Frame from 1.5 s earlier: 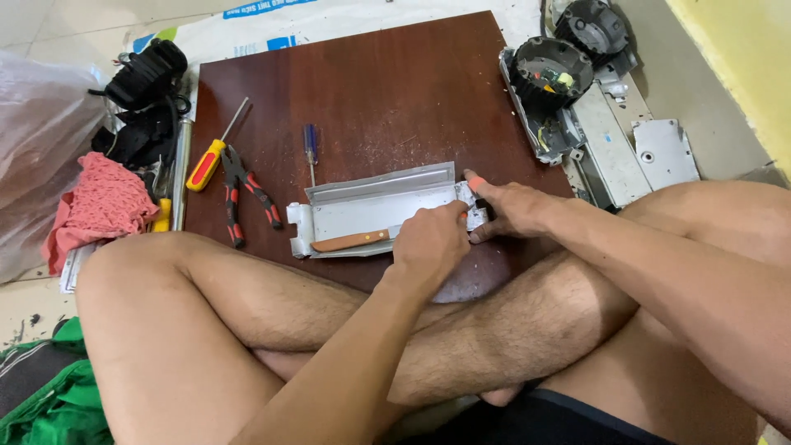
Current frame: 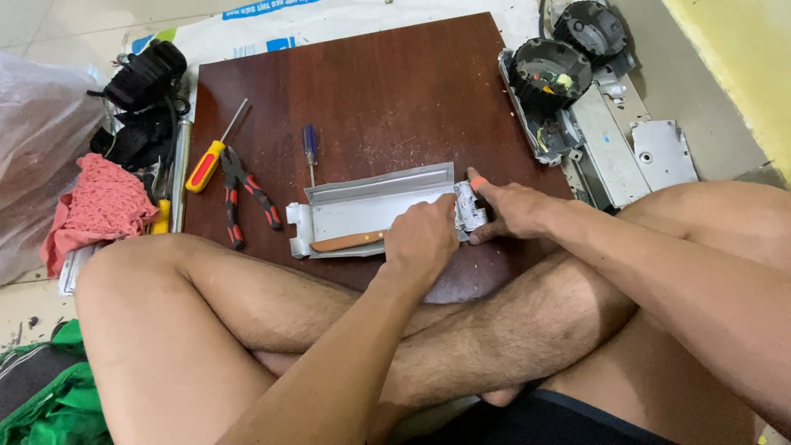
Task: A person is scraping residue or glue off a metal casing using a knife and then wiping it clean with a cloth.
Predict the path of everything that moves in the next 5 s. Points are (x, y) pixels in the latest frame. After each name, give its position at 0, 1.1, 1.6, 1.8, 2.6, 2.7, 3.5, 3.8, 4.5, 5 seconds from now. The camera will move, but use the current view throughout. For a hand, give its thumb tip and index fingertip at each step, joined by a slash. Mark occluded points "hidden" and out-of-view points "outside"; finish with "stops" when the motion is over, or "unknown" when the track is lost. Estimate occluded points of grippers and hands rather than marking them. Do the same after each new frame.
silver metal casing: (381, 213) (375, 219) (383, 210) (382, 221) (392, 215) (408, 213) (460, 208) (455, 238) (447, 203) (441, 197)
pink cloth: (99, 205) (99, 205) (99, 205) (99, 205) (66, 204) (65, 198) (392, 182) (405, 146) (425, 155) (393, 112)
wooden-handled knife: (373, 236) (373, 236) (373, 236) (373, 236) (376, 240) (393, 236) (437, 213) (414, 221) stops
left hand: (446, 214)/(450, 200) (434, 220)/(450, 206) (407, 226)/(418, 211) (317, 211)/(321, 188) (151, 218)/(143, 217) (124, 196)/(80, 196) (403, 159)/(390, 132) (481, 144)/(488, 119) (413, 125)/(402, 129) (387, 130)/(382, 122)
right hand: (471, 242)/(471, 177) (468, 246)/(474, 202) (470, 243)/(482, 182) (470, 223)/(498, 185) (423, 229)/(417, 222) (434, 214)/(437, 215) (481, 191)/(496, 168) (474, 184)/(479, 167) (473, 183)/(474, 178) (464, 184)/(468, 183)

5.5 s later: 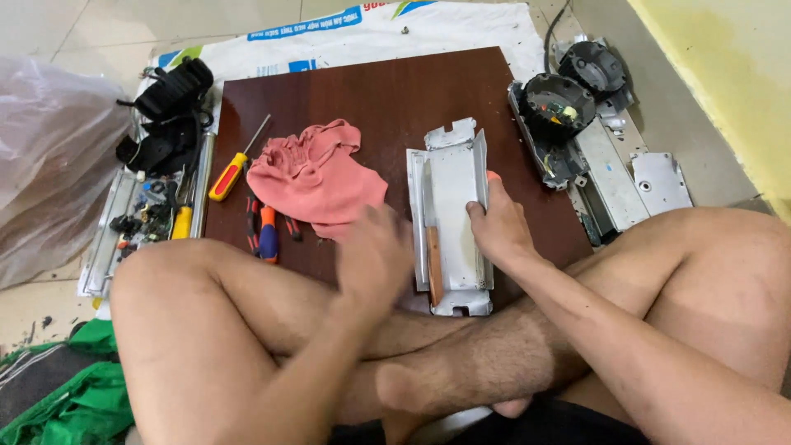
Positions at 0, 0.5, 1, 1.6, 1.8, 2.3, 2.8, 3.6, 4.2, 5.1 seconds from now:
silver metal casing: (451, 219) (452, 224) (457, 226) (464, 222) (460, 225) (465, 229) (457, 215) stops
wooden-handled knife: (431, 232) (431, 234) (374, 236) (307, 239) (302, 240) (304, 242) (317, 238) (320, 247) (324, 255) (322, 271)
left hand: (403, 223)/(383, 212) (449, 258)/(411, 237) (380, 216)/(376, 216) (360, 231)/(347, 232) (368, 228)/(347, 237) (365, 236)/(352, 239) (370, 224)/(365, 231) (380, 218)/(365, 228) (369, 226)/(363, 231) (378, 225)/(374, 235)
right hand: (472, 203)/(485, 181) (470, 213)/(479, 196) (463, 215)/(457, 189) (421, 241)/(448, 164) (420, 255)/(448, 179) (428, 262)/(451, 191) (428, 237)/(457, 185) (431, 232)/(458, 182) (433, 232)/(459, 181) (427, 235)/(456, 183)

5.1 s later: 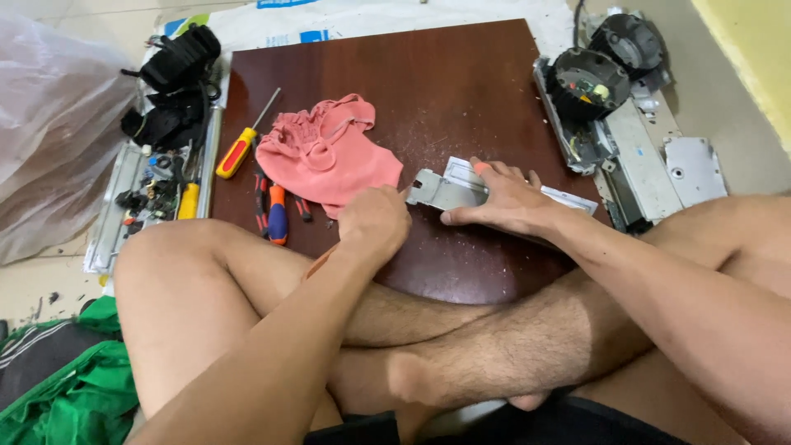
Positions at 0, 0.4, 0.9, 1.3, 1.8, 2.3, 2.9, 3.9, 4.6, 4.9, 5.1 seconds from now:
wooden-handled knife: (336, 251) (344, 243) (412, 201) (412, 202) (407, 200) (409, 203) (338, 260) (339, 253) (340, 250) (342, 245) (346, 246)
left hand: (393, 204)/(387, 215) (393, 204)/(384, 212) (402, 215)/(395, 223) (413, 204)/(390, 224) (390, 215)/(386, 218) (399, 222)/(386, 220) (384, 210)/(385, 225) (376, 213)/(375, 223) (379, 215)/(382, 225) (382, 207)/(388, 219) (388, 208)/(390, 222)

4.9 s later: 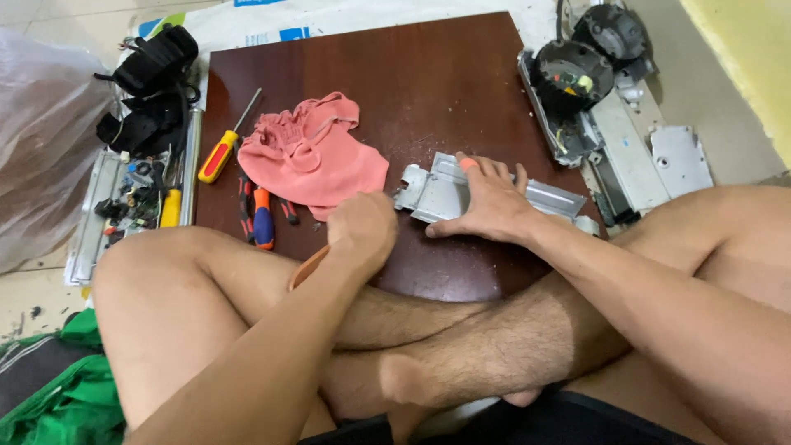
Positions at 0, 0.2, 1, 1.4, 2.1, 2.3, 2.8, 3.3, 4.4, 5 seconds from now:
wooden-handled knife: (331, 247) (334, 248) (337, 239) (329, 249) (315, 206) (318, 222) (327, 224) (333, 230) (336, 233) (338, 218)
left hand: (370, 208)/(377, 220) (376, 209)/(379, 223) (376, 200)/(381, 213) (374, 205)/(372, 214) (376, 201)/(377, 205) (373, 205)/(374, 213) (380, 215)/(385, 221) (381, 212)/(386, 219) (387, 208)/(389, 218) (387, 194)/(387, 202)
right hand: (427, 231)/(463, 157) (428, 230)/(463, 155) (429, 230)/(466, 156) (429, 231)/(466, 156) (432, 240)/(464, 161) (431, 243)/(462, 161) (432, 250)/(455, 166) stops

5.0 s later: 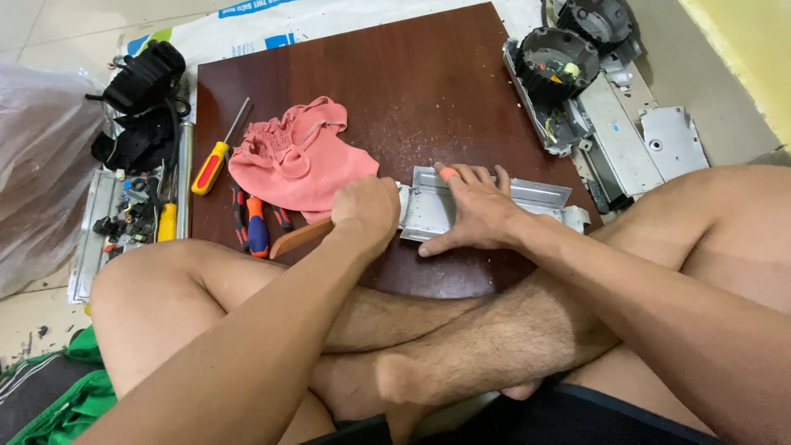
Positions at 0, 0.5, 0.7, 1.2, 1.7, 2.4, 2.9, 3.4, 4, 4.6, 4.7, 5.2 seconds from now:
silver metal casing: (457, 208) (457, 207) (458, 206) (458, 207) (456, 208) (457, 208) (427, 199) (442, 201) (447, 196) stops
wooden-handled knife: (330, 226) (334, 227) (332, 228) (316, 229) (309, 217) (308, 221) (333, 186) (370, 203) (368, 210) (305, 315) (305, 318) (330, 286)
left hand: (377, 198)/(379, 205) (384, 199)/(387, 207) (380, 202)/(383, 208) (364, 196)/(367, 205) (359, 188)/(360, 198) (363, 199)/(366, 209) (333, 182)/(335, 203) (360, 219)/(366, 230) (371, 237)/(359, 235) (361, 232)/(366, 240) stops
right hand: (422, 255)/(440, 165) (421, 253)/(441, 165) (422, 253)/(441, 165) (421, 255)/(440, 165) (418, 255)/(440, 166) (420, 256)/(440, 167) (397, 246)/(412, 149) (417, 255)/(422, 155) (419, 247)/(433, 158) stops

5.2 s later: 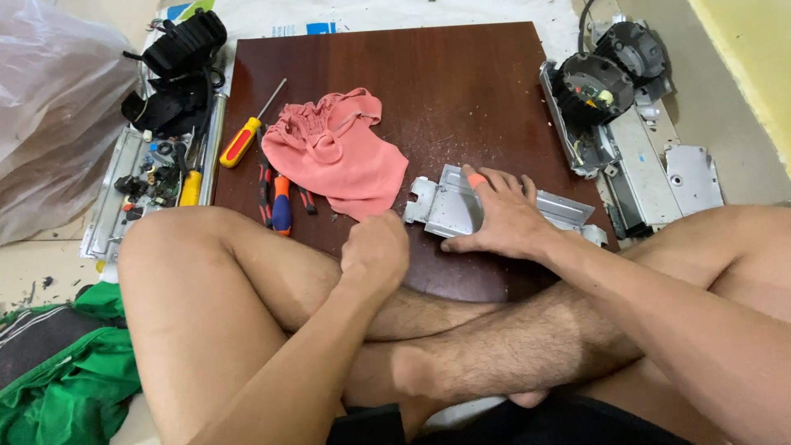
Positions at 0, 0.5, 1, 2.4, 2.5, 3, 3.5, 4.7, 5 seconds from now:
silver metal casing: (480, 209) (479, 209) (479, 209) (481, 208) (481, 209) (480, 208) (481, 211) (494, 219) (495, 214)
wooden-handled knife: (349, 277) (376, 250) (401, 224) (322, 273) (320, 271) (336, 263) (343, 237) (312, 213) (326, 212)
left hand: (384, 231)/(386, 240) (389, 234)/(390, 240) (396, 231)/(381, 237) (402, 229)/(388, 233) (388, 230)/(381, 232) (381, 225)/(388, 235) (391, 211)/(397, 228) (383, 216)/(377, 219) (279, 176)/(264, 168)
right hand: (443, 248)/(468, 167) (442, 249)/(467, 169) (443, 247)/(466, 168) (445, 248)/(468, 168) (445, 247)/(469, 168) (444, 247)/(468, 167) (447, 255)/(467, 169) (472, 271)/(469, 177) (449, 258)/(473, 174)

